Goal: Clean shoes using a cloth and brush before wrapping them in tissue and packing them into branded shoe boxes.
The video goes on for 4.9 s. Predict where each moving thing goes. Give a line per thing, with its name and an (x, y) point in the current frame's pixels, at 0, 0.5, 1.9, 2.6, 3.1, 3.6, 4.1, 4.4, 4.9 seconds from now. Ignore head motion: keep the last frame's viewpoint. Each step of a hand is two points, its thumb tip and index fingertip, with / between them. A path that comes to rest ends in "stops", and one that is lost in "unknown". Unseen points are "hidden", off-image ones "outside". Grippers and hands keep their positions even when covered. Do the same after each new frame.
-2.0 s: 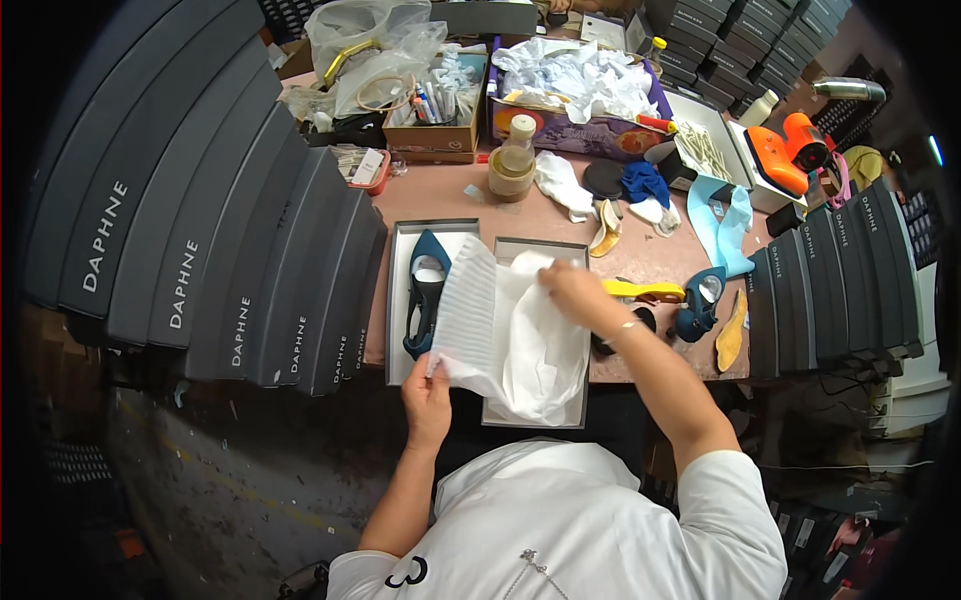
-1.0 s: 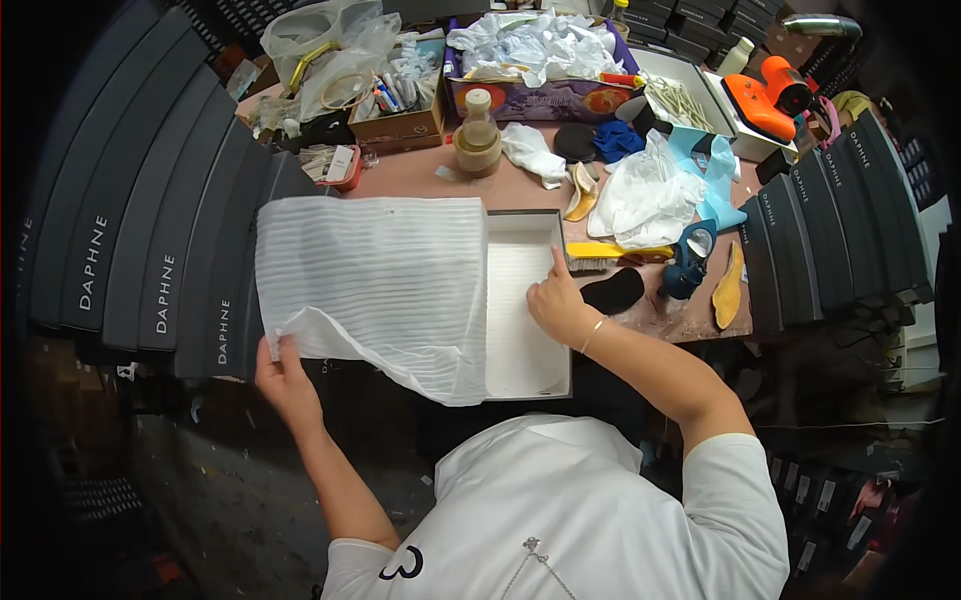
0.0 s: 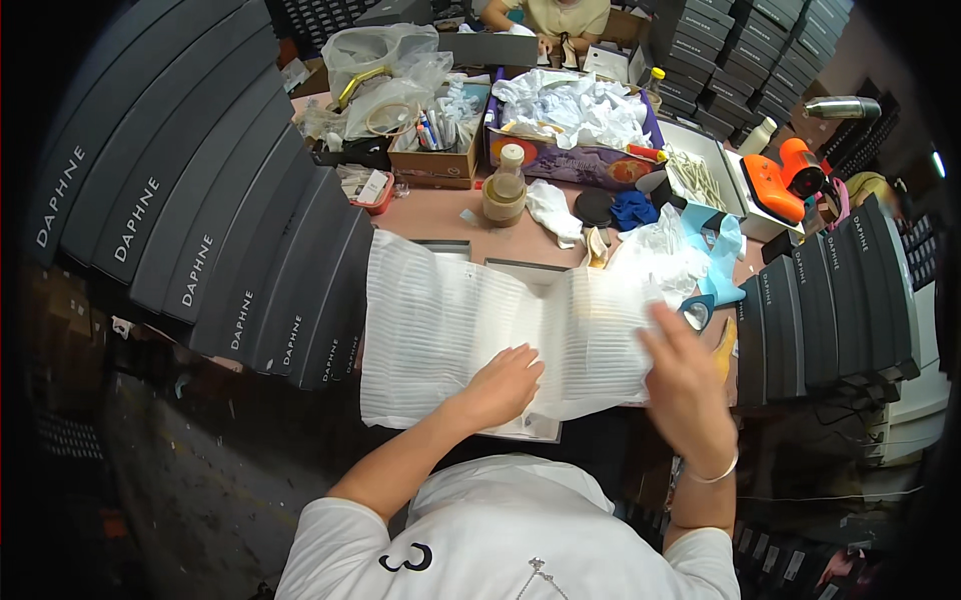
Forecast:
striped white tissue sheet: (503, 330) (538, 338) (531, 328) (549, 323) stops
teal high-heeled shoe: (697, 312) (697, 312) (691, 328) (679, 361) (719, 383) (711, 357) (592, 374) (584, 370) (576, 371)
white translucent shoe bag: (658, 258) (658, 258) (658, 258) (658, 258) (632, 285) (630, 170) (518, 280) (519, 274) (556, 293)
left hand: (530, 391)/(541, 364) (499, 337)/(482, 326) (529, 341)/(537, 296) (596, 312)/(599, 290) (667, 233)/(667, 228) (618, 148)/(602, 149) (500, 352)/(511, 318) (513, 331)/(524, 307) (538, 371)/(563, 347)
right hand: (660, 368)/(646, 331) (501, 383)/(512, 334) (662, 346)/(689, 338) (709, 417)/(692, 375) (725, 445)/(723, 414) (780, 445)/(752, 392) (672, 385)/(627, 373) (663, 386)/(620, 371) (581, 389)/(587, 351)

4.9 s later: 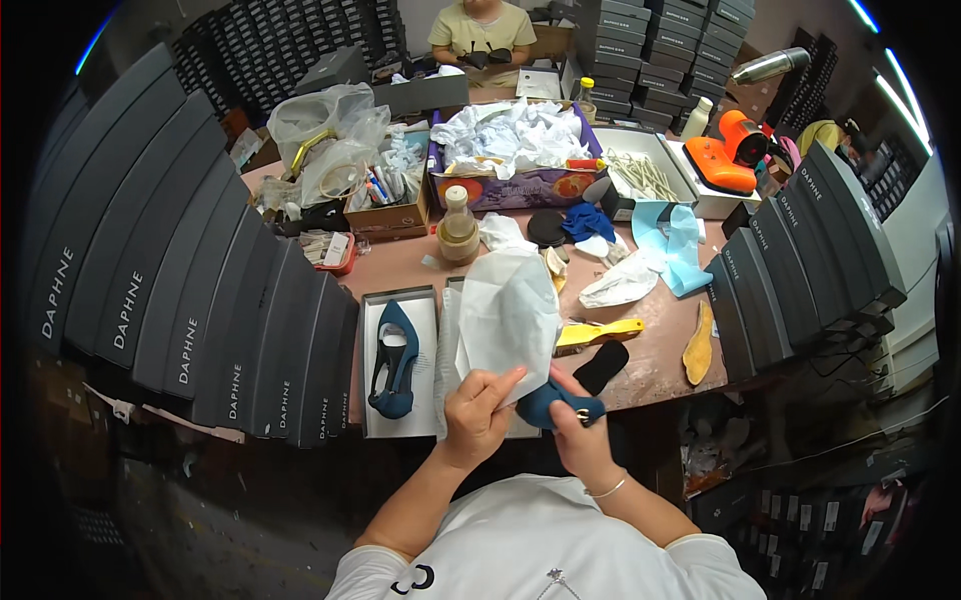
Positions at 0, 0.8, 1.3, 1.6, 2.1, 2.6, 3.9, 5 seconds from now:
striped white tissue sheet: (453, 348) (453, 348) (453, 348) (453, 348) (453, 348) (450, 370) (526, 350) (539, 319)
teal high-heeled shoe: (544, 390) (531, 361) (518, 361) (458, 352) (578, 334) (489, 362) hidden hidden
white translucent shoe bag: (508, 322) (513, 348) (511, 354) (458, 356) (573, 339) (489, 362) (497, 414) (497, 414)
white translucent shoe bag: (622, 280) (622, 280) (622, 280) (622, 280) (622, 280) (622, 280) (622, 280) (462, 366)
left hand: (505, 398)/(519, 371) (535, 422)/(560, 406) (546, 460)/(558, 437) (423, 405)/(443, 392) (533, 463)/(498, 395) (434, 433)/(437, 433) (502, 398)/(485, 359) (422, 393)/(436, 376)
right hand: (549, 406)/(550, 369) (575, 363)/(546, 344) (512, 388)/(524, 357) (443, 433)/(441, 395) (582, 360)/(585, 324) (489, 397)/(495, 348) (633, 348)/(636, 337) (484, 371)/(496, 368)

